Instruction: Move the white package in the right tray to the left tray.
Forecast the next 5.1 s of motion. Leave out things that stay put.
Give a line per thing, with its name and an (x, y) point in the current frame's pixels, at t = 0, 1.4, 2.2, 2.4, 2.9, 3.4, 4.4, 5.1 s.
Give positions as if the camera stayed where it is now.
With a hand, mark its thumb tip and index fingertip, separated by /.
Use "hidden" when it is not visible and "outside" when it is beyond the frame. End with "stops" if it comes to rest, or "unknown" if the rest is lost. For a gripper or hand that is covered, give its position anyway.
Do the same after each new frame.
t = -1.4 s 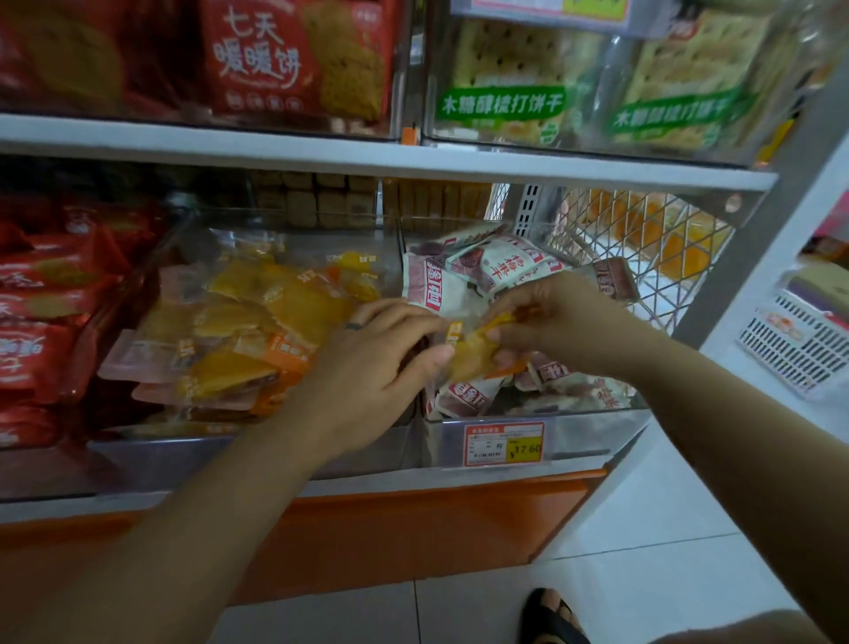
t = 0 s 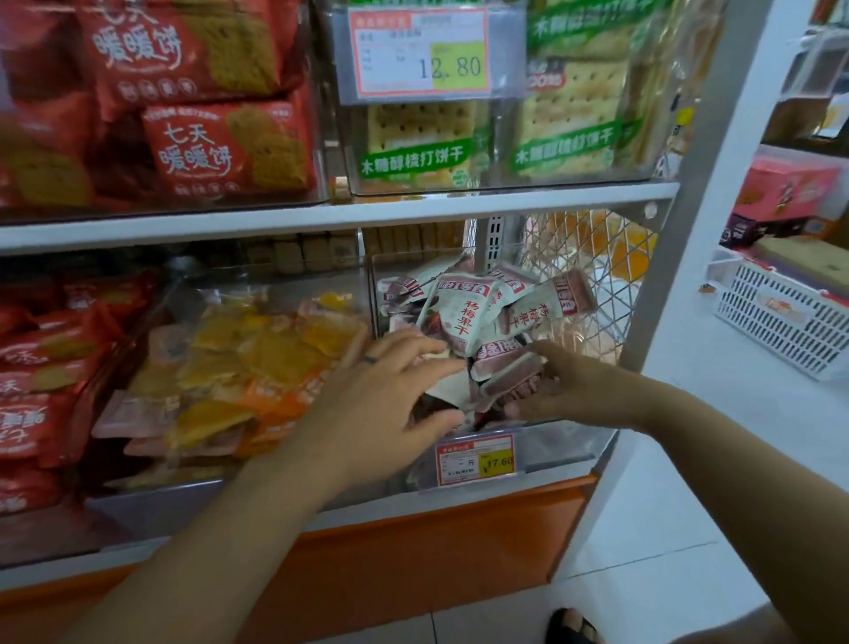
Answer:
white and pink bayberry packets: hidden (440, 369) (345, 294) (347, 299) (356, 295) (438, 306) (430, 259) hidden
white and pink bayberry packet: hidden hidden hidden hidden hidden (523, 377) (484, 357) (532, 337)
left hand: (470, 403)/(471, 350) (410, 349)/(414, 349) (291, 280)/(288, 279) (290, 288)/(288, 285) (297, 282)/(298, 279) (385, 296)/(389, 299) (438, 276)/(431, 252) (494, 358)/(519, 330)
right hand: (501, 410)/(497, 361) (497, 351)/(476, 337) (421, 405)/(392, 305) (442, 376)/(399, 305) (461, 331)/(454, 279) (557, 324)/(550, 303) (509, 371)/(499, 334) (558, 335)/(545, 313)

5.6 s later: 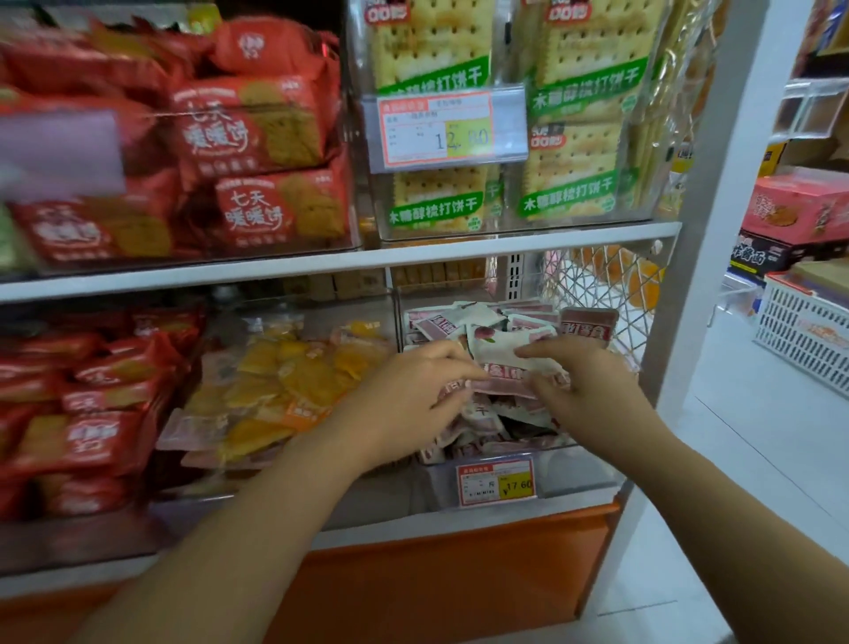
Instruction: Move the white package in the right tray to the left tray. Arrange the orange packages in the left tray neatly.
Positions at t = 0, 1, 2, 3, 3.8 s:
white and pink bayberry packet: (511, 359) (490, 359) stops
stack of orange dried mango packets: hidden (293, 406) (275, 415) (178, 391) (116, 404)
left hand: (473, 384)/(496, 367) (255, 428)/(268, 395) (246, 358)/(254, 364) (169, 367)/(163, 355) (101, 384)/(85, 370)
right hand: (526, 370)/(508, 346) (301, 425)/(299, 361) (345, 365)/(340, 369) (308, 365)/(304, 345) (267, 407)/(305, 366)

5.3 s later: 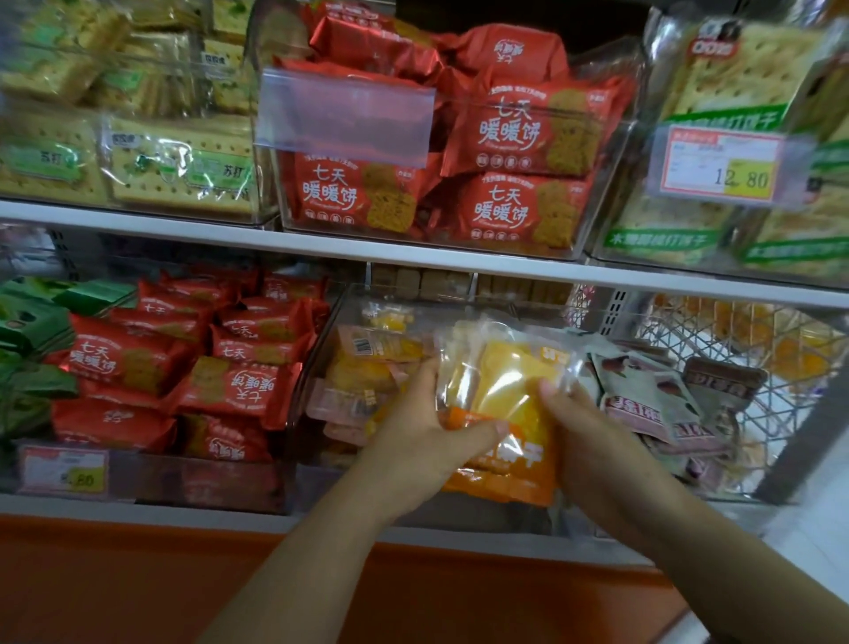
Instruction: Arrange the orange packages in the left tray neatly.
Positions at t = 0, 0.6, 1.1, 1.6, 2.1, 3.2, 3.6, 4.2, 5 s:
stack of orange dried mango packets: (504, 412) (529, 391) (557, 365) (625, 359) (624, 353) (615, 346) (600, 347) (580, 351) (518, 416)
left hand: (515, 421)/(488, 358) (514, 429)/(533, 328) (487, 404)/(477, 309) (524, 451)/(521, 421) (455, 430)/(484, 400) (451, 418)/(473, 399) (411, 432)/(450, 423) (446, 466)/(440, 431) (466, 400)/(464, 378)
right hand: (526, 386)/(509, 364) (535, 429)/(531, 361) (576, 398)/(576, 338) (629, 389)/(659, 353) (630, 384)/(658, 346) (618, 381)/(651, 339) (607, 382)/(639, 333) (586, 388)/(614, 345) (548, 429)/(534, 388)

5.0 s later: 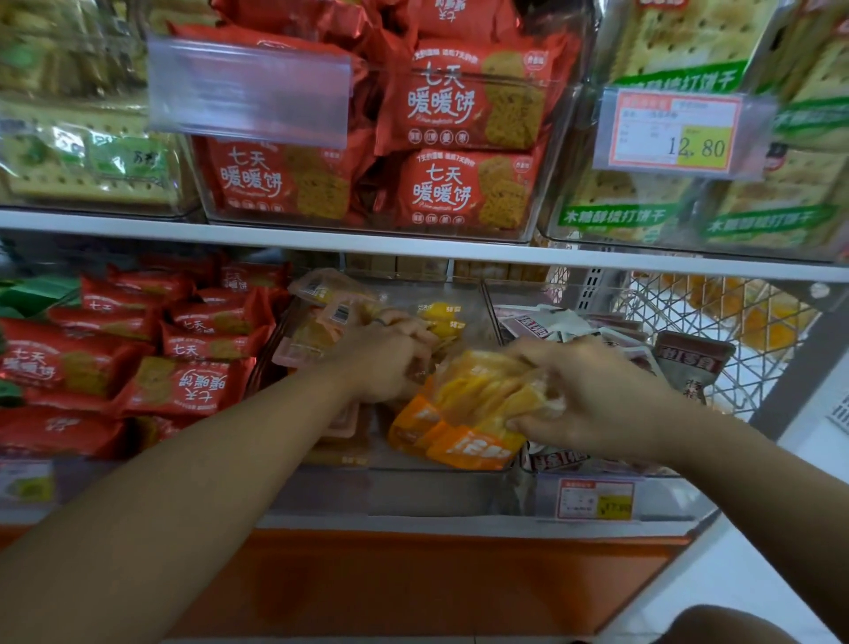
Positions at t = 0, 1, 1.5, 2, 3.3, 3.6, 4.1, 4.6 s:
stack of orange dried mango packets: (475, 406) (436, 443) (440, 469) stops
orange dried mango packet: outside outside outside outside (86, 549) (408, 422) (476, 418) (436, 446)
left hand: (433, 387)/(432, 363) (440, 385)/(442, 372) (107, 492)/(129, 479) outside (54, 591)/(15, 585) (410, 446)/(412, 408) (415, 440)/(419, 414) (418, 422)/(418, 417)
right hand: (504, 419)/(490, 377) (448, 447)/(454, 426) (214, 508)/(211, 493) outside (62, 572)/(37, 426) (439, 440)/(443, 397) (507, 409)/(507, 391) (459, 466)/(446, 448)

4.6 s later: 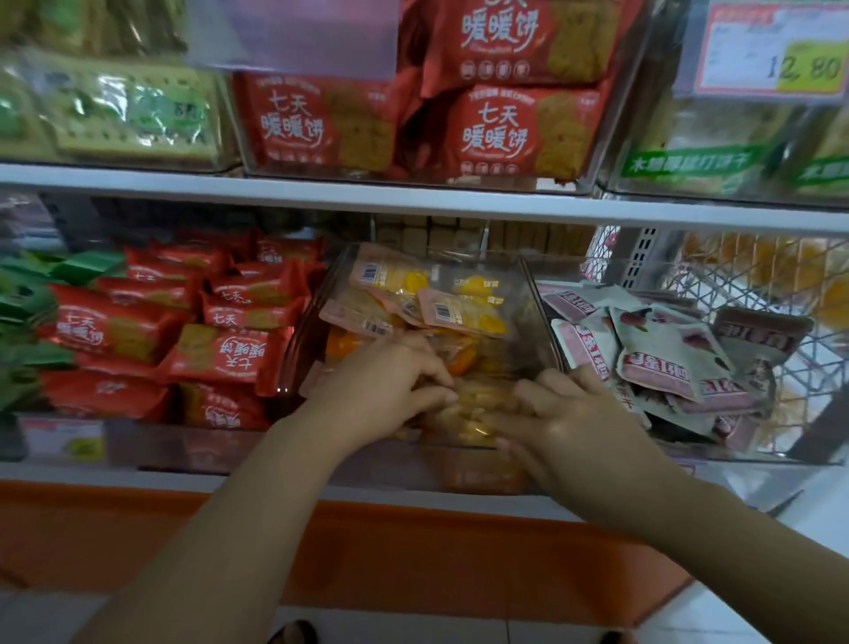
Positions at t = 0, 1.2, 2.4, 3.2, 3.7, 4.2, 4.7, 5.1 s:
small bunch of orange mango packets: hidden (425, 295) (298, 305) (348, 362) (373, 421) (359, 425) stops
left hand: (459, 394)/(458, 390) (371, 321)/(378, 289) (275, 307)/(214, 243) (318, 361)/(309, 314) (340, 401)/(339, 352) (311, 384)/(320, 375) (295, 356)/(305, 335) (298, 334)/(313, 318)
right hand: (503, 440)/(488, 422) (460, 277)/(441, 251) (386, 391)/(383, 364) (389, 362)/(399, 366) (380, 390)/(374, 381) (344, 361)/(339, 305) (366, 346)/(343, 290) (419, 313)/(397, 275)

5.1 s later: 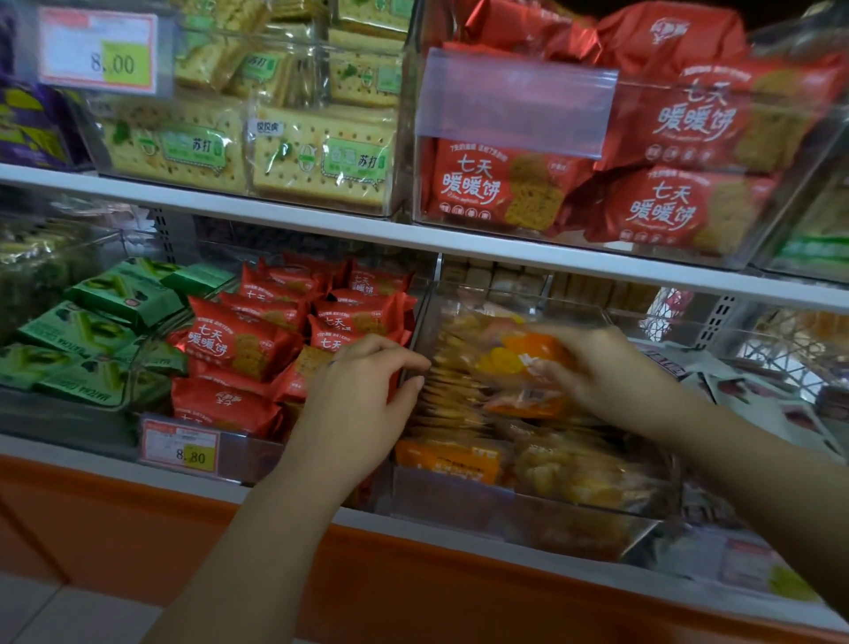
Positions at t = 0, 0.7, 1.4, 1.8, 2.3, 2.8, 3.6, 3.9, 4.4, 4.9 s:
orange dried mango packet: (524, 361) (558, 414) (491, 338) (491, 356) (506, 347) (581, 411) (581, 333) (550, 377) (551, 387) (613, 440)
orange dried mango packet: hidden (600, 427) (627, 359) (584, 399) (662, 393) (652, 410) (661, 376) (647, 433) (632, 447) (653, 443)
left hand: (420, 371)/(431, 356) (558, 427)/(574, 386) (467, 338)/(470, 331) (460, 344)/(470, 340) (471, 336)/(489, 323) (593, 371)/(594, 364) (573, 339)/(576, 328) (526, 362)/(522, 365) (533, 361)/(504, 379) (594, 417)/(587, 400)
right hand: (529, 361)/(508, 321) (617, 452)/(581, 415) (692, 368)/(691, 361) (643, 384)/(641, 395) (700, 364)/(737, 315) (660, 378)/(675, 377) (729, 359)/(723, 361) (688, 399)/(706, 404) (663, 415)/(679, 421) (679, 407)/(706, 419)

